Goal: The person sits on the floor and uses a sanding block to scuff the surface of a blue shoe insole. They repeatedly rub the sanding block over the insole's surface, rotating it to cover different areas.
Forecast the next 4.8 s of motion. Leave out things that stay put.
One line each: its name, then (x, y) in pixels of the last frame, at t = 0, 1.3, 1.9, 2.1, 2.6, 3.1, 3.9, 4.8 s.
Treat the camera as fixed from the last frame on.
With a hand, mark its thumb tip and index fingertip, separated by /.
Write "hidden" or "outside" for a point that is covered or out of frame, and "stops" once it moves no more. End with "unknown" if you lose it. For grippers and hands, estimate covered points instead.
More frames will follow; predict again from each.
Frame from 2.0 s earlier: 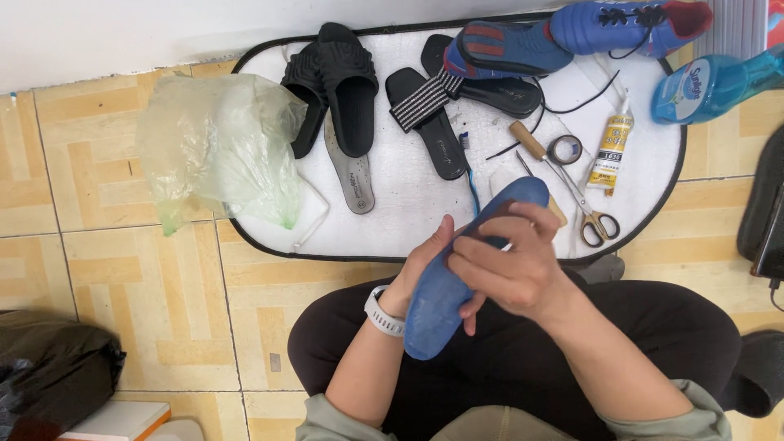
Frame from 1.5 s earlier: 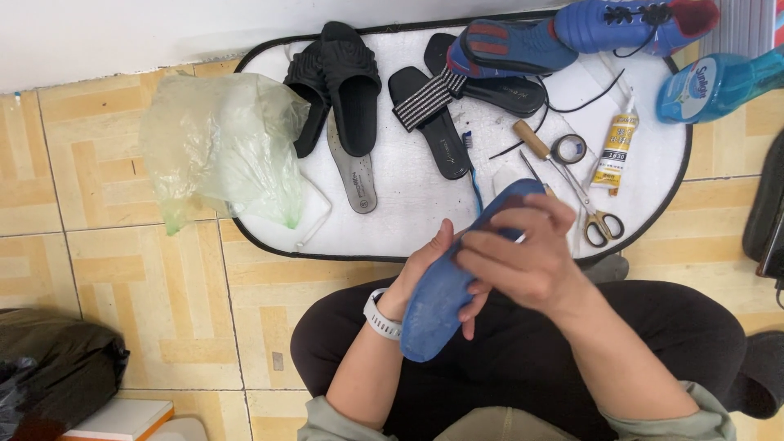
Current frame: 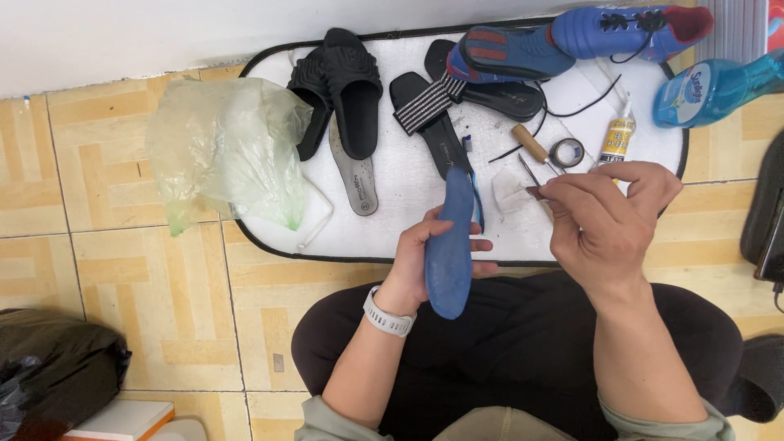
blue shoe insole: (451, 245) (479, 247) (480, 249) (479, 252) (479, 250) (482, 254) stops
dark red sanding block: (537, 192) (489, 225) (485, 234) (473, 242) (501, 217) (477, 237) hidden (477, 243)
left hand: (450, 224)/(463, 205) (429, 223)/(499, 220) (439, 219)/(514, 236) (433, 228)/(503, 231) (424, 226)/(503, 226) (439, 235)/(503, 228) (438, 237)/(505, 252) (429, 235)/(502, 236)
right hand: (567, 178)/(545, 192) (506, 205)/(489, 219) (505, 212)/(485, 230) (482, 284)/(468, 242) (526, 194)/(504, 213) (488, 248)/(474, 239) (496, 301)/(460, 253) (482, 223)/(473, 240)

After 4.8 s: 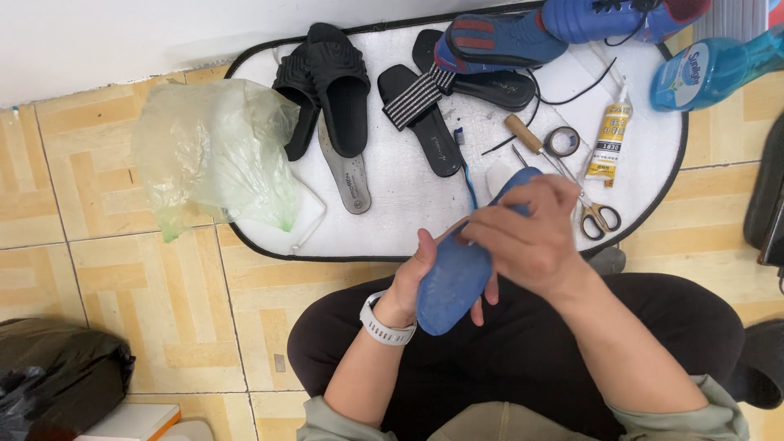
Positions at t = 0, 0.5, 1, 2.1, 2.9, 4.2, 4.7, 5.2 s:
blue shoe insole: (472, 251) (473, 249) (474, 254) (492, 253) (453, 216) (444, 244) stops
dark red sanding block: (467, 238) (489, 216) hidden (470, 241) (501, 225) (506, 183) (488, 214) (495, 205)
left hand: (420, 231)/(495, 229) (417, 227)/(497, 225) (425, 228)/(504, 238) (438, 215)/(502, 231) (351, 207)/(443, 201) (440, 239)/(472, 255) (433, 233)/(462, 256) (434, 228)/(461, 255)
right hand: (471, 217)/(463, 235) (506, 194)/(492, 212) (472, 247)/(463, 246) (450, 333)/(435, 291) (504, 223)/(499, 224) (497, 228)/(485, 221) (462, 284)/(458, 275) (473, 255)/(468, 251)

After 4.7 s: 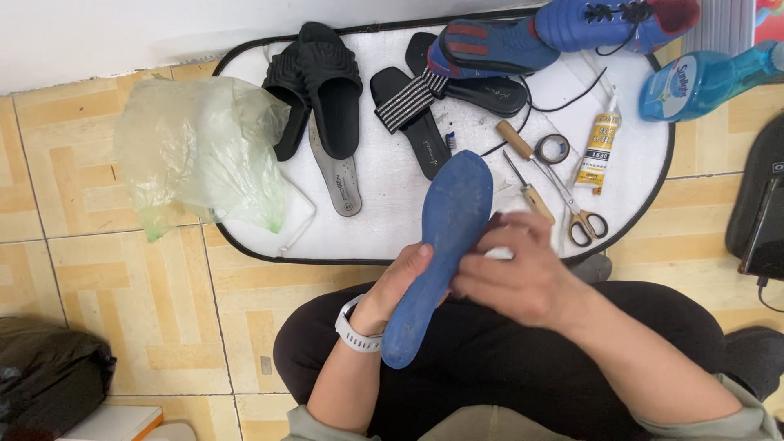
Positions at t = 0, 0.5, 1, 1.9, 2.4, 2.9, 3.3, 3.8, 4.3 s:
dark red sanding block: (489, 229) (496, 220) (517, 198) (554, 172) (526, 188) (525, 188) (522, 189) (519, 189) (505, 208)
left hand: (432, 245)/(459, 267) (433, 240)/(459, 267) (437, 238)/(455, 269) (426, 245)/(470, 265) (426, 241)/(467, 263) (431, 245)/(465, 269) (432, 246)/(466, 270) (435, 244)/(459, 278) (446, 238)/(464, 275)
right hand: (461, 300)/(457, 289) (474, 271)/(467, 265) (491, 219)/(494, 220) (574, 145)/(557, 166) (544, 168)/(531, 185) (547, 167)/(528, 186) (544, 168)/(526, 186) (543, 169)/(524, 187) (483, 247)/(477, 243)

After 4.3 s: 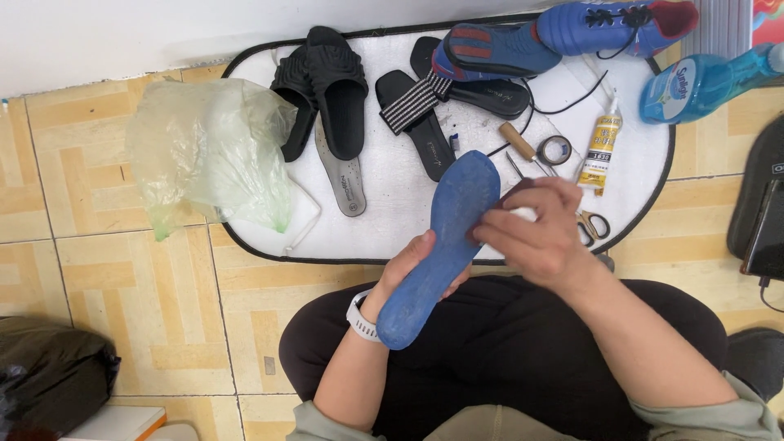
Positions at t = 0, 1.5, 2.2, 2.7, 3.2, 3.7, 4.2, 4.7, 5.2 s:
dark red sanding block: (506, 203) (495, 214) (505, 206) (489, 230) (482, 233) (507, 198) (537, 166) (535, 168) (510, 214)
left hand: (448, 233)/(465, 270) (445, 223)/(472, 255) (436, 221)/(461, 270) (441, 222)/(456, 250) (436, 226)/(455, 242) (436, 237)/(468, 265) (426, 229)/(471, 249) (430, 233)/(472, 253) (449, 233)/(470, 270)
right hand: (484, 241)/(478, 238) (484, 220)/(487, 217) (492, 227)/(488, 226) (450, 285)/(455, 284) (445, 287)/(451, 285) (500, 195)/(508, 195) (567, 146)/(541, 164) (565, 149)/(536, 166) (492, 236)/(487, 241)

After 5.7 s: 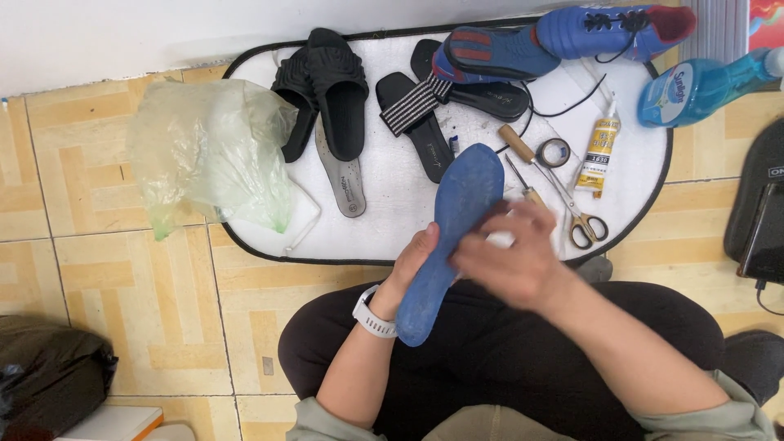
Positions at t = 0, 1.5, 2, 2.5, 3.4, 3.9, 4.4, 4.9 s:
blue shoe insole: (453, 241) (469, 253) (469, 258) (480, 260) (473, 261) (478, 261) (475, 257) (478, 246)
dark red sanding block: (485, 227) (531, 187) (500, 225) (549, 176) (508, 215) (540, 184) (495, 238) (510, 210)
left hand: (438, 219)/(461, 261) (451, 233)/(488, 266) (457, 228)/(473, 281) (471, 242)/(484, 281) (460, 236)/(481, 281) (465, 234)/(477, 291) (462, 226)/(470, 276) (462, 220)/(487, 267)
right hand: (458, 266)/(457, 266) (524, 180)/(520, 192) (464, 284)/(467, 270) (523, 201)/(512, 199) (483, 260)/(477, 258) (513, 210)/(508, 211) (467, 281)/(463, 272) (485, 267)/(478, 247)

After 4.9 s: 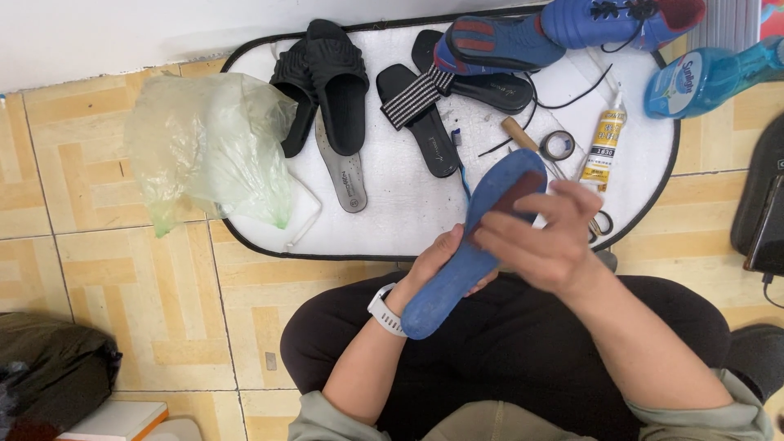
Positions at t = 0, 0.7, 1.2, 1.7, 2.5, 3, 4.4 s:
blue shoe insole: (478, 243) (478, 234) (480, 225) (480, 220) stops
dark red sanding block: (510, 206) (508, 208) (509, 213) (503, 214) (472, 258) (498, 217) (476, 246)
left hand: (461, 217)/(487, 264) (457, 219)/(486, 256) (465, 216)/(501, 225) (457, 224)/(495, 221) (462, 224)/(494, 206) (462, 224)/(495, 202) (459, 225)/(492, 212)
right hand: (485, 264)/(477, 244) (479, 267)/(471, 249) (479, 265)/(472, 251) (466, 264)/(465, 254) (447, 298)/(441, 296) (478, 275)/(465, 260) (457, 289)/(448, 287)

